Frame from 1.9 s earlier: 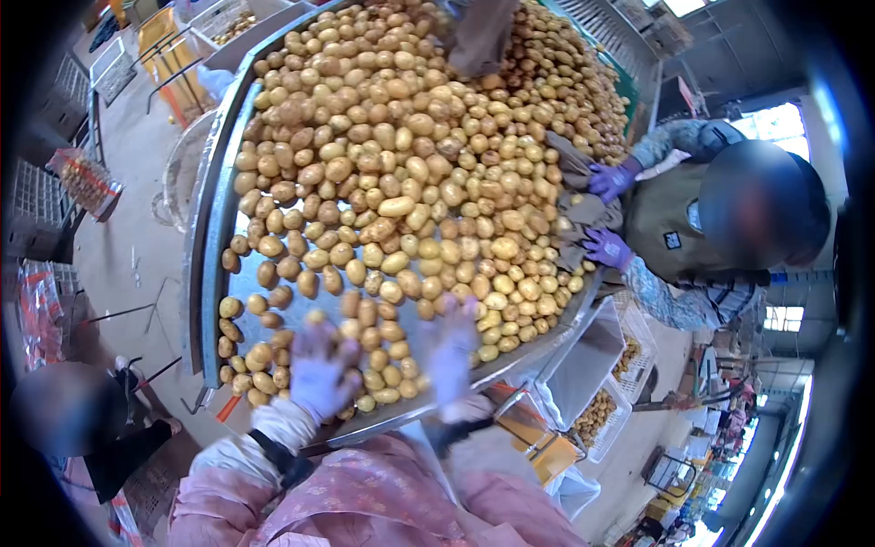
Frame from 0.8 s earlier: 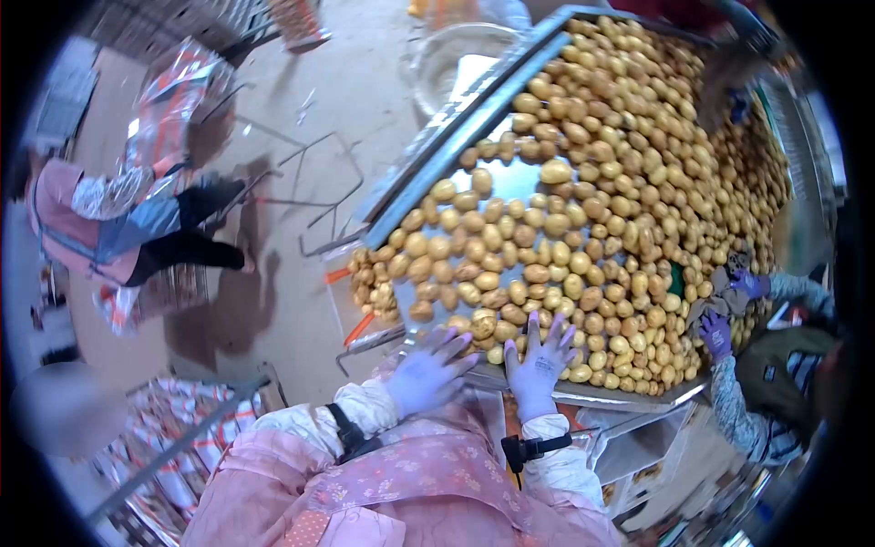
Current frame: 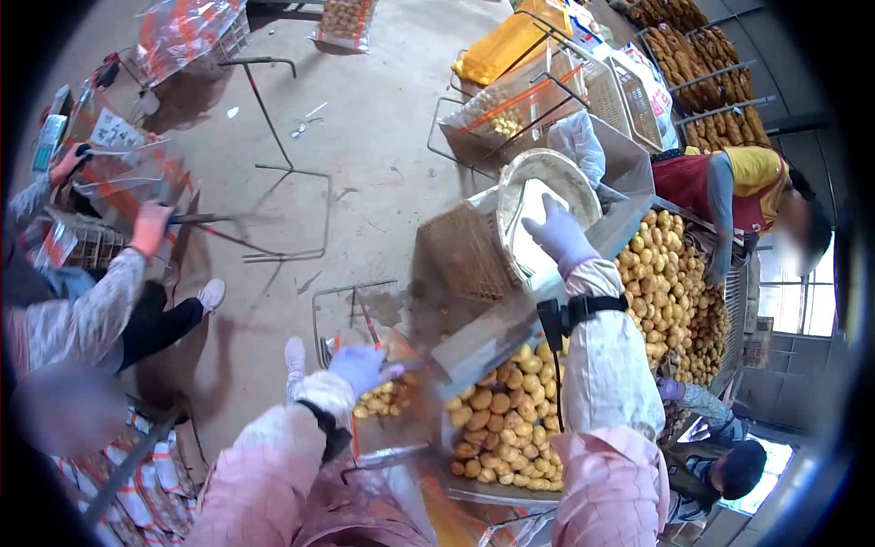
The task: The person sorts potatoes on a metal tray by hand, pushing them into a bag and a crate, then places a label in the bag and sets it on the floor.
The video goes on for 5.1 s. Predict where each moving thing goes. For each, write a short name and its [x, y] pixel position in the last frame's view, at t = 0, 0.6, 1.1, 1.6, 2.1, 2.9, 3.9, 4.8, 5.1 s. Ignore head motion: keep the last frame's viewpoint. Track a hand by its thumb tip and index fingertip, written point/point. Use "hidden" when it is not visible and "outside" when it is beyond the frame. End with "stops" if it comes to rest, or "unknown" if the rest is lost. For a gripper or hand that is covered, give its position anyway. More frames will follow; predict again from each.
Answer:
clear orange-striped bag on a wire stand: [383, 397] [366, 325] [369, 313] [363, 319] [363, 327] [368, 339] [373, 363] [378, 351] [377, 385]
white printed paper label: hidden hidden hidden [541, 206] [537, 190] [512, 199] [385, 342] [364, 321] [359, 324]
left hand: [402, 370]/[380, 358] [403, 375]/[391, 354] [404, 378]/[390, 356] [402, 378]/[388, 357] [404, 377]/[390, 356] [405, 376]/[388, 365] [395, 372]/[390, 357] [395, 371]/[390, 359] [366, 373]/[367, 363]
right hand: [523, 228]/[543, 202] [512, 225]/[535, 223] [510, 234]/[540, 230] [518, 240]/[539, 225] [532, 210]/[539, 214] [522, 217]/[524, 221] [377, 387]/[378, 379] [359, 359]/[363, 350] [370, 426]/[378, 407]

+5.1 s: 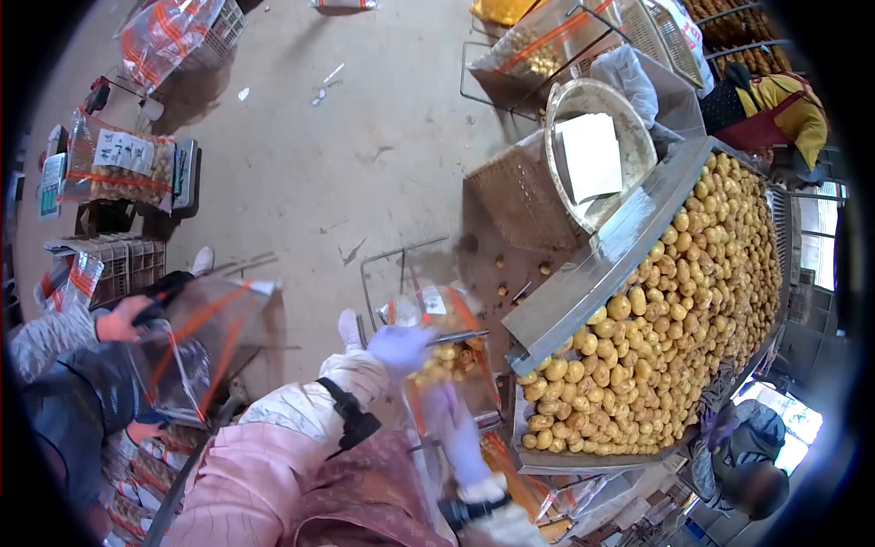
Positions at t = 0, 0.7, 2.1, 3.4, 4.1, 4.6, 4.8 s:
clear orange-striped bag on a wire stand: [440, 356] [273, 162] stops
clear orange-striped bag on a wire stand: [195, 345] [265, 376] [268, 424] [483, 412] [470, 388] stops
white printed paper label: [421, 304] [294, 207] stops
left hand: [430, 351]/[431, 339] [222, 298]/[223, 294] [294, 448]/[294, 450] [485, 427]/[489, 421] [588, 403]/[596, 383] [583, 470]/[598, 456] [579, 471]/[593, 460]
right hand: [439, 408]/[446, 385] [514, 440]/[540, 423] [591, 450]/[604, 431] [604, 409]/[630, 387] [619, 439]/[629, 416] [645, 503]/[653, 500] [658, 456]/[673, 445]

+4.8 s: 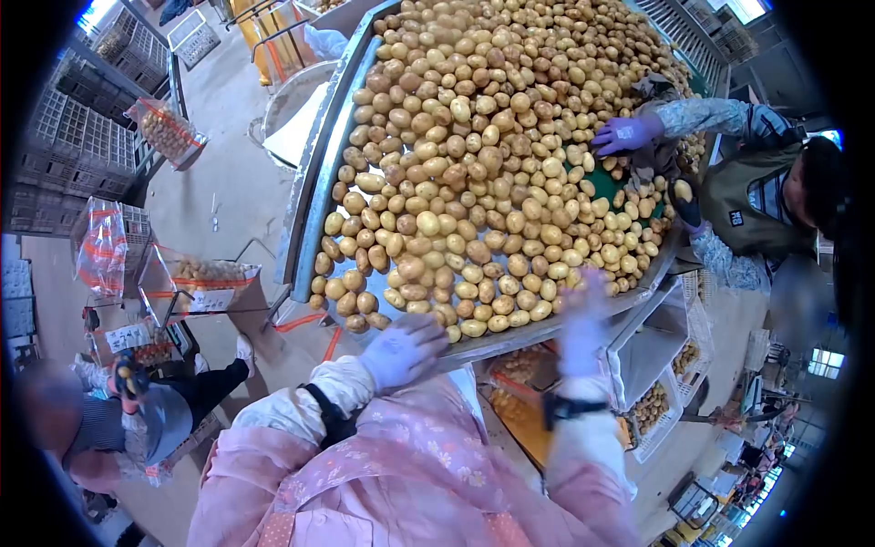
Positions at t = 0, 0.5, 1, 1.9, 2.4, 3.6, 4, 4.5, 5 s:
left hand: [425, 358]/[438, 339] [356, 275]/[354, 257] [362, 331]/[374, 314] [405, 341]/[422, 319] [383, 198]/[377, 170] [446, 356]/[463, 332] [397, 238]/[398, 225] [427, 340]/[442, 313] [365, 253]/[367, 233]
right hand: [549, 293]/[570, 266] [433, 257]/[441, 223] [467, 309]/[473, 274] [461, 332]/[458, 293] [441, 236]/[442, 204] [550, 367]/[547, 355] [463, 277]/[461, 264] [630, 309]/[651, 296] [458, 193]/[484, 164]

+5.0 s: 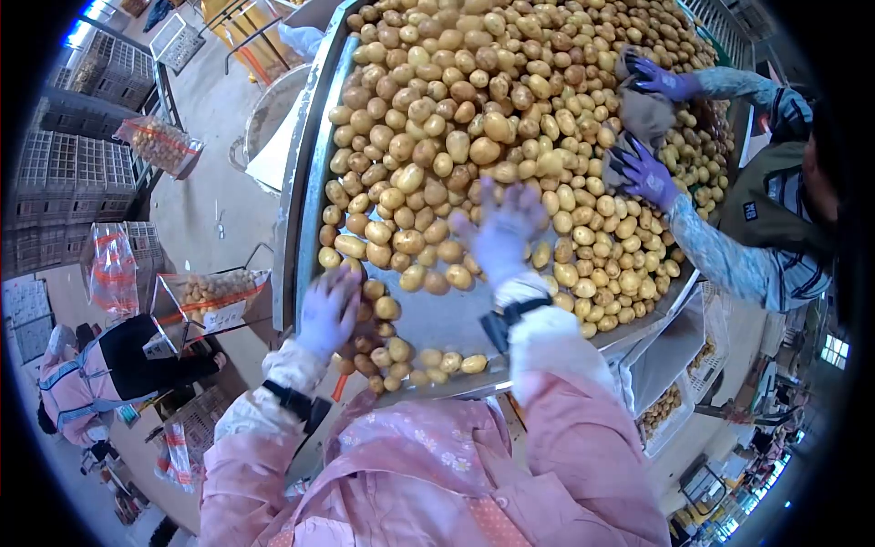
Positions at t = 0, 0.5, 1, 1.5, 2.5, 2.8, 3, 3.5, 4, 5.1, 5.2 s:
small yellow potato: hidden hidden hidden hidden hidden hidden hidden hidden hidden [640, 339] [684, 352]
left hand: [358, 303]/[358, 281] [417, 337]/[411, 311] [382, 317]/[395, 294] [334, 290]/[333, 286] [381, 340]/[390, 320] [383, 263]/[381, 230] [387, 350]/[393, 326] [412, 331]/[420, 300] [375, 237]/[378, 215] [453, 391]/[474, 372] [407, 384]/[427, 369]
right hand: [457, 227]/[487, 188] [494, 373]/[494, 345] [569, 327]/[590, 304] [415, 272]/[408, 265] [645, 359]/[661, 346] [448, 340]/[454, 307] [505, 292]/[521, 253] [517, 343]/[528, 311] [406, 291]/[402, 273] [621, 332]/[634, 320] [645, 338]/[657, 325]

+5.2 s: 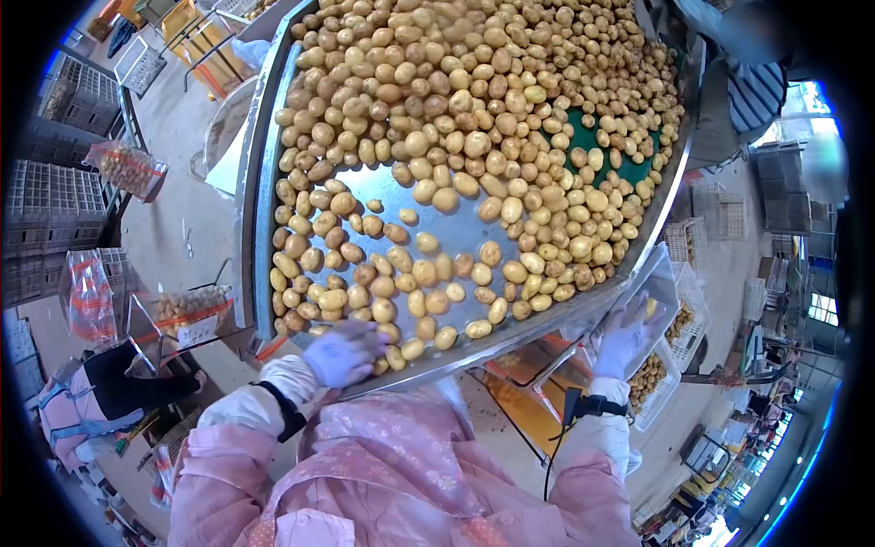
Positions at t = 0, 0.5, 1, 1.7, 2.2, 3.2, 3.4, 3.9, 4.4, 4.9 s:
left hand: [368, 369]/[385, 352] [355, 310]/[357, 279] [362, 233]/[364, 212] [502, 352]/[516, 343] [345, 345]/[342, 319] [344, 349]/[341, 318] [320, 319]/[316, 296] [399, 257]/[406, 245] [448, 308]/[448, 282] [446, 249]/[455, 220]
right hand: [606, 300]/[617, 286] [455, 282]/[453, 269] [397, 219]/[384, 202] [505, 338]/[503, 319] [436, 307]/[448, 274] [446, 344]/[455, 306] [445, 285]/[446, 255] [437, 230]/[442, 214] [450, 290]/[446, 274] [524, 255]/[528, 240]

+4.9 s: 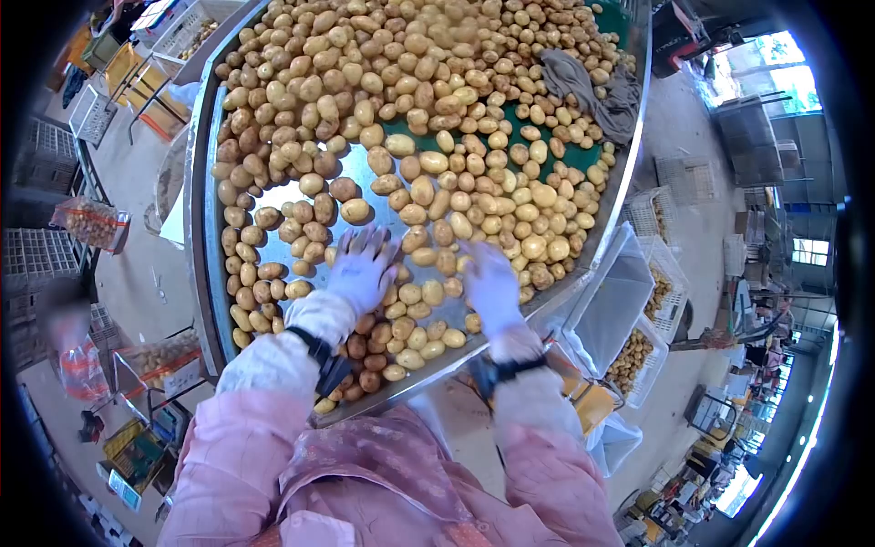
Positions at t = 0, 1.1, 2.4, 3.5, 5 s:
left hand: [390, 273]/[396, 242] [295, 414]/[298, 396] [352, 369]/[351, 346] [291, 375]/[296, 352] [366, 326]/[372, 299]
right hand: [471, 267]/[473, 252] [404, 344]/[386, 325] [592, 361]/[600, 347] [397, 246]/[396, 223] [510, 376]/[520, 361]

